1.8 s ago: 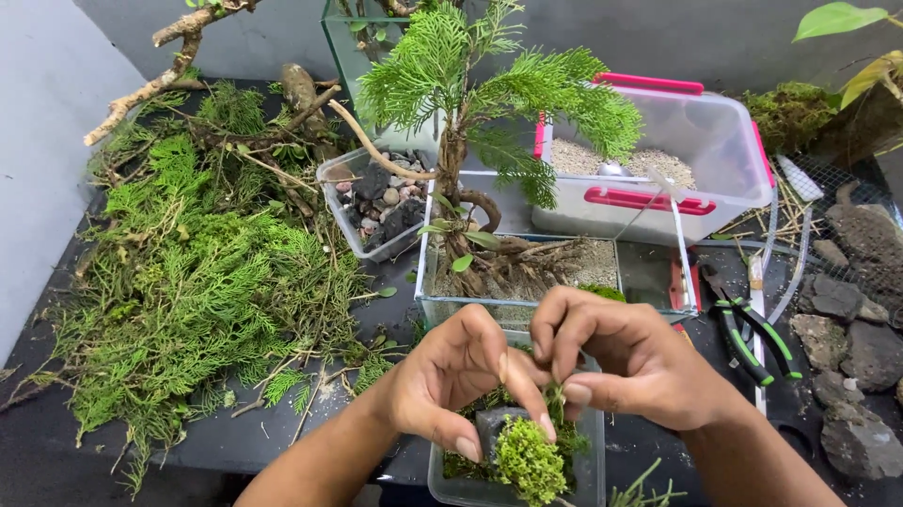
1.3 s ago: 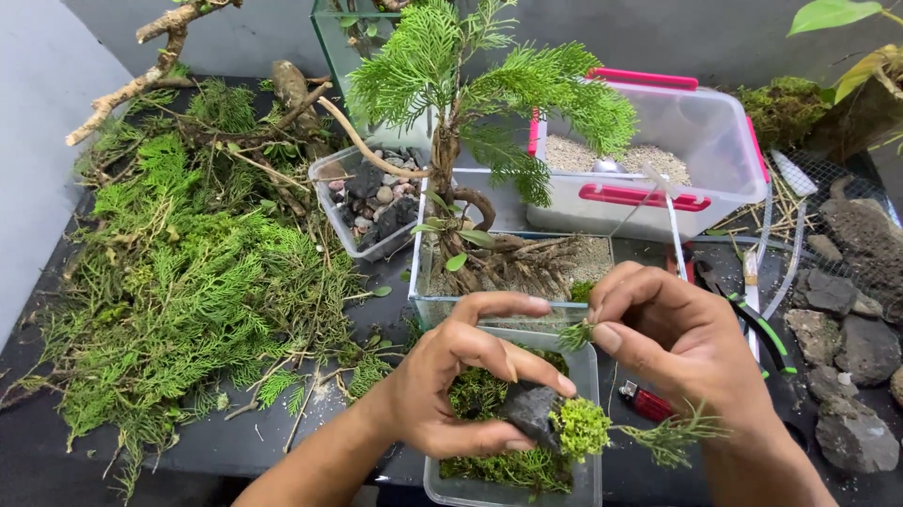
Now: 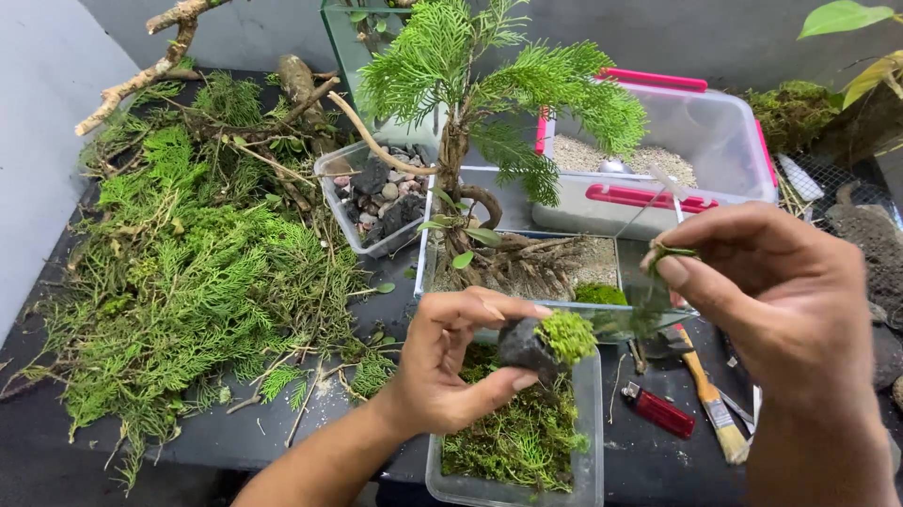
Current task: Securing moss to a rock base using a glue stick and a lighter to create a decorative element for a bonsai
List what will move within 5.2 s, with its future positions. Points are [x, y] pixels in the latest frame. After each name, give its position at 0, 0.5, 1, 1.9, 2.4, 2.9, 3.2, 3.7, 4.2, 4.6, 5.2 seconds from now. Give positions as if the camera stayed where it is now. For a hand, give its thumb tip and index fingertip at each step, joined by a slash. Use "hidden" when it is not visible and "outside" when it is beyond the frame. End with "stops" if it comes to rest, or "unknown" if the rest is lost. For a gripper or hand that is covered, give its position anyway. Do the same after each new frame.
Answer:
dark rock topped with moss: [542, 342] [536, 327] [542, 329] [542, 325] [543, 325] [549, 330] [551, 337] [550, 336] [543, 316] [542, 312] [541, 320]
small green sprig: [672, 256] [627, 345] [610, 356] [585, 349] [582, 338] [578, 327] [577, 326] [580, 323] [532, 294] [536, 286] [564, 298]
left hand: [525, 376]/[491, 317] [534, 360]/[493, 321] [542, 358]/[499, 333] [544, 351]/[499, 331] [544, 354]/[528, 332] [545, 363]/[533, 323] [548, 365]/[536, 329] [548, 368]/[530, 322] [517, 352]/[492, 292] [517, 353]/[493, 295] [532, 358]/[506, 294]
right hand: [662, 271]/[670, 240] [615, 351]/[602, 338] [595, 346]/[587, 340] [587, 350]/[582, 334] [586, 350]/[577, 336] [585, 342]/[580, 307] [575, 337]/[568, 304] [574, 348]/[566, 295] [662, 292]/[651, 242] [593, 304]/[576, 242] [551, 304]/[546, 291]

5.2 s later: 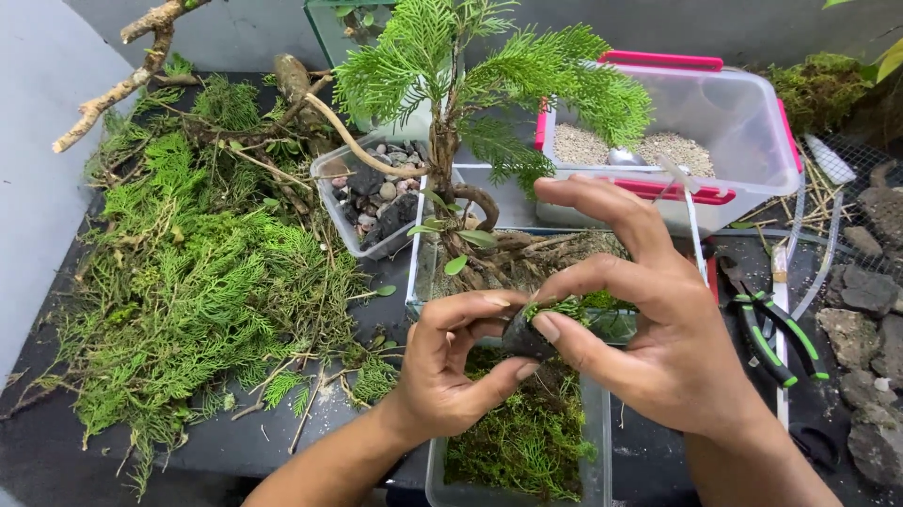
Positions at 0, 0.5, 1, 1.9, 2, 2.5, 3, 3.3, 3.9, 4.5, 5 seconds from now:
dark rock topped with moss: [533, 331] [535, 329] [505, 311] [493, 294] [495, 293] stops
small green sprig: [557, 307] [551, 304] [482, 285] [446, 269] [446, 268] [456, 263] [468, 261] stops
left hand: [527, 369]/[497, 302] [524, 369]/[492, 303] [479, 350]/[443, 292] [475, 334]/[435, 284] [477, 334]/[438, 281] [482, 337]/[439, 286] [482, 338]/[448, 287] stops
right hand: [540, 316]/[535, 302] [548, 321]/[533, 292] [644, 272]/[644, 194] [517, 331]/[519, 271] [517, 329]/[519, 270] [517, 327]/[521, 260] stops

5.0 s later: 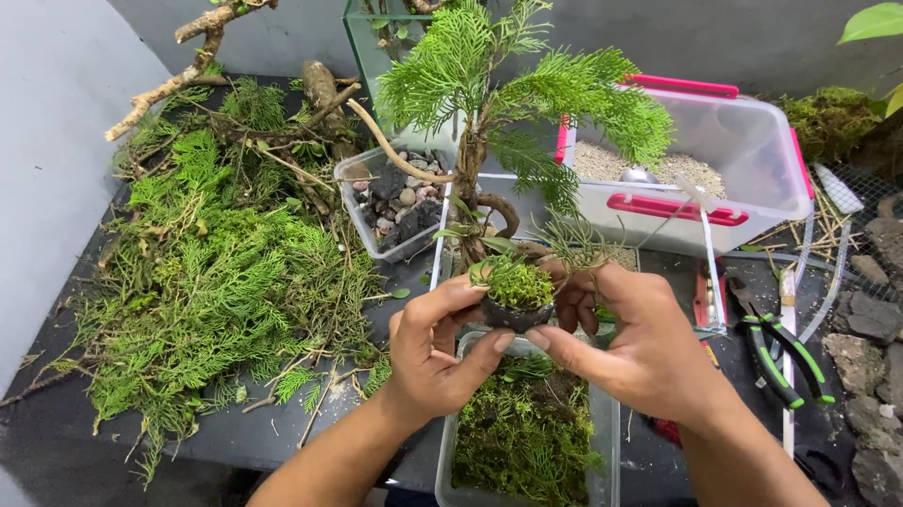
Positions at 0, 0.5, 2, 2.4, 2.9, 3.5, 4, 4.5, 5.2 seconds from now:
dark rock topped with moss: [519, 296] [521, 295] [520, 299] [520, 304] [534, 314] [523, 314] [526, 296] [565, 236] [580, 235]
small green sprig: [495, 268] [497, 269] [494, 271] [495, 277] hidden hidden [506, 284] [555, 208] [560, 202]
left hand: [505, 340]/[473, 289] [501, 339]/[475, 297] [503, 342]/[474, 295] [503, 348]/[474, 301] [521, 360]/[478, 305] [519, 351]/[472, 302] [514, 343]/[470, 284] [555, 279]/[534, 187] [564, 274]/[535, 203]
right hand: [537, 334]/[541, 270] [537, 333]/[539, 264] [538, 336]/[542, 271] [547, 339]/[543, 272] [525, 353]/[521, 267] [522, 308]/[510, 286] [569, 305]/[559, 241] [641, 239]/[671, 142] [594, 274]/[616, 179]

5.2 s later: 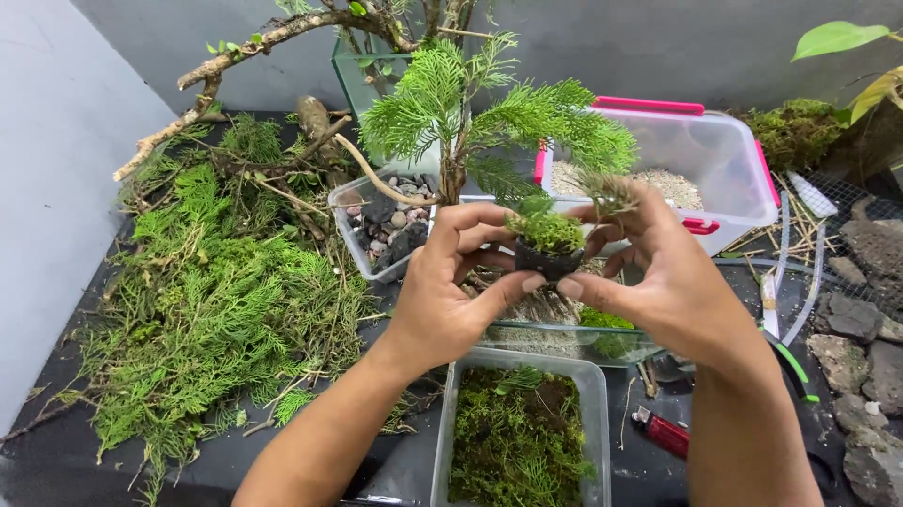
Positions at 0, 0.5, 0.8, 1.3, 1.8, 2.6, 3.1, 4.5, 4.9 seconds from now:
small green sprig: [529, 217] [530, 213] [530, 214] [530, 214] [531, 224] [530, 227] [532, 224] [533, 232] [545, 236]
left hand: [535, 283]/[505, 219] [535, 286]/[509, 232] [535, 285]/[508, 235] [533, 285]/[509, 230] [534, 289]/[503, 235] [536, 295]/[499, 245] [534, 290]/[505, 240] [541, 296]/[507, 231] [538, 298]/[508, 227]
right hand: [564, 282]/[583, 193] [573, 282]/[568, 234] [573, 282]/[569, 236] [570, 282]/[570, 244] [580, 285]/[575, 235] [578, 290]/[573, 238] [578, 286]/[574, 242] [576, 289]/[572, 235] [584, 291]/[581, 235]

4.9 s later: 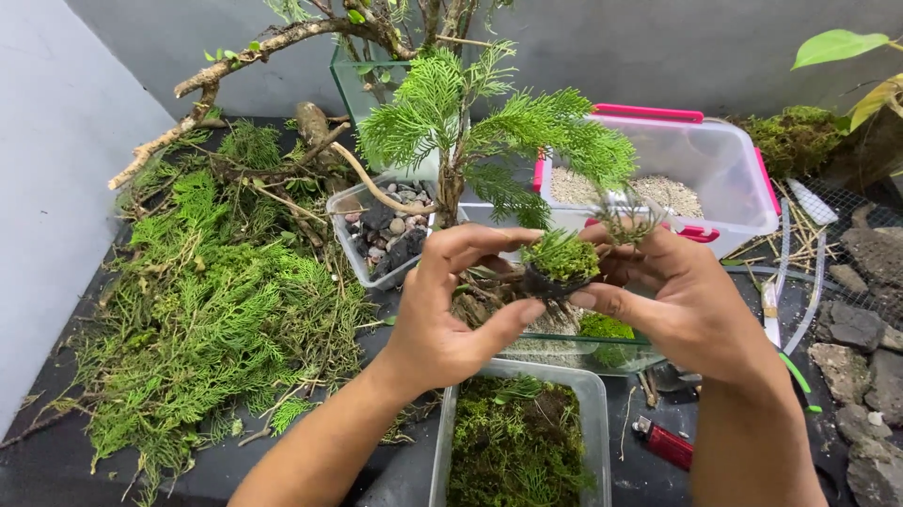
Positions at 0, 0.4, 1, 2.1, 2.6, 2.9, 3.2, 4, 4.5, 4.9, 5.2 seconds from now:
dark rock topped with moss: [559, 266] [566, 261] [556, 268] [540, 266] [548, 268] [551, 275] [539, 263] [539, 264] [523, 251] stops
small green sprig: [543, 245] [549, 239] [544, 247] hidden hidden [585, 269] [582, 254] [591, 241] [579, 223] stops
small green sprig: [523, 387] [523, 387] [523, 387] [523, 387] [523, 387] [523, 387] [523, 387] [523, 387] [523, 387] [548, 392] [564, 394]
left hand: [536, 308]/[506, 236] [474, 270]/[460, 231] [539, 307]/[528, 247] [546, 307]/[509, 256] [555, 314]/[506, 261] [551, 330]/[521, 239] [548, 303]/[508, 232] [532, 294]/[507, 242] [525, 286]/[495, 233] stops
right hand: [583, 300]/[580, 244] [588, 299]/[587, 238] [581, 304]/[573, 245] [541, 327]/[553, 238] [548, 307]/[548, 247] [568, 308]/[533, 258] [561, 294]/[536, 258] [560, 291]/[560, 240] [555, 393]/[565, 388] [530, 407]/[526, 386] [543, 400]/[533, 391]

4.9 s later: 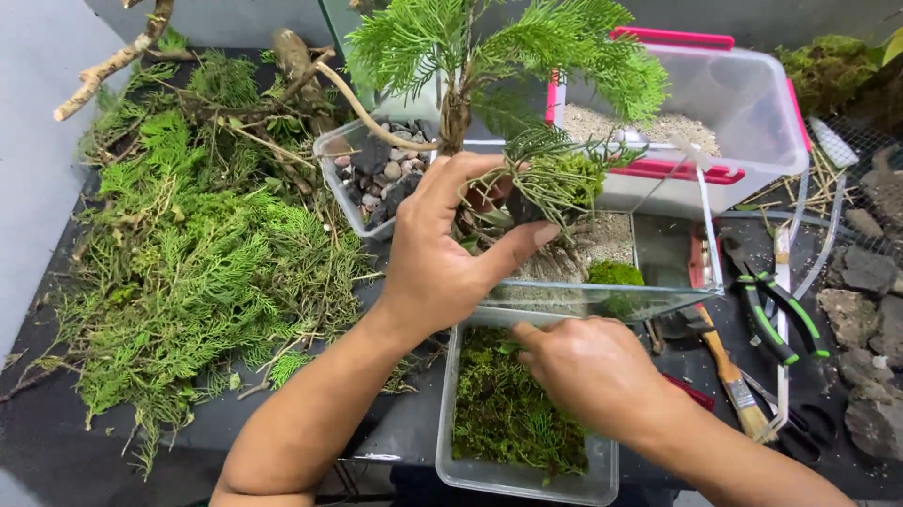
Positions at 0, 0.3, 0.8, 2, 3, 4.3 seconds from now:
dark rock topped with moss: [547, 192] [547, 191] [538, 193] [518, 196] [501, 190] [508, 202]
small green sprig: [565, 341] [582, 344] [618, 350] [608, 168] [572, 161] [584, 194]
left hand: [544, 230]/[510, 167] [543, 230]/[514, 166] [541, 228]/[513, 169] [520, 222]/[511, 162] [518, 215]/[508, 166] [522, 236]/[526, 181]
right hand: [533, 355]/[529, 335] [547, 348]/[537, 340] [604, 373]/[598, 351] [585, 203]/[589, 179] [537, 186]/[552, 169] [568, 225]/[583, 175]

